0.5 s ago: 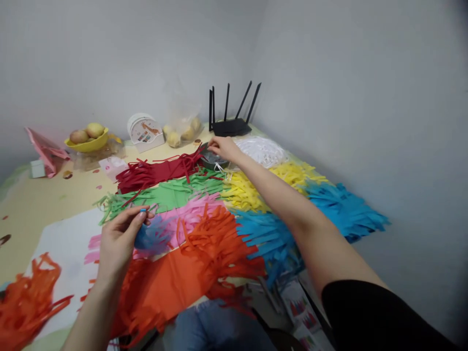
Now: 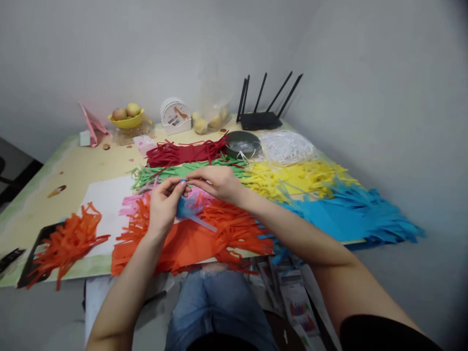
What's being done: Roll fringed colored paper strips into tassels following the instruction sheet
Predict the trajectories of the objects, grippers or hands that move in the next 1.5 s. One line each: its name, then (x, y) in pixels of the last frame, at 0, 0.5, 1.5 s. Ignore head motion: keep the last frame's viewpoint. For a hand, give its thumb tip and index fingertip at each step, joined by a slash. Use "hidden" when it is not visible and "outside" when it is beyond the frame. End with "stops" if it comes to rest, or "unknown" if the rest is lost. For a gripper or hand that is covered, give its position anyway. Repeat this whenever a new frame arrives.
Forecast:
blue fringed paper tassel: (189, 203) (180, 212) (175, 214)
thin twist tie: (186, 181) (175, 190) (176, 196)
left hand: (188, 182)/(187, 181) (180, 192)/(177, 194) (174, 192)/(174, 188)
right hand: (190, 184)/(187, 181) (176, 194)/(176, 192) (179, 193)/(181, 195)

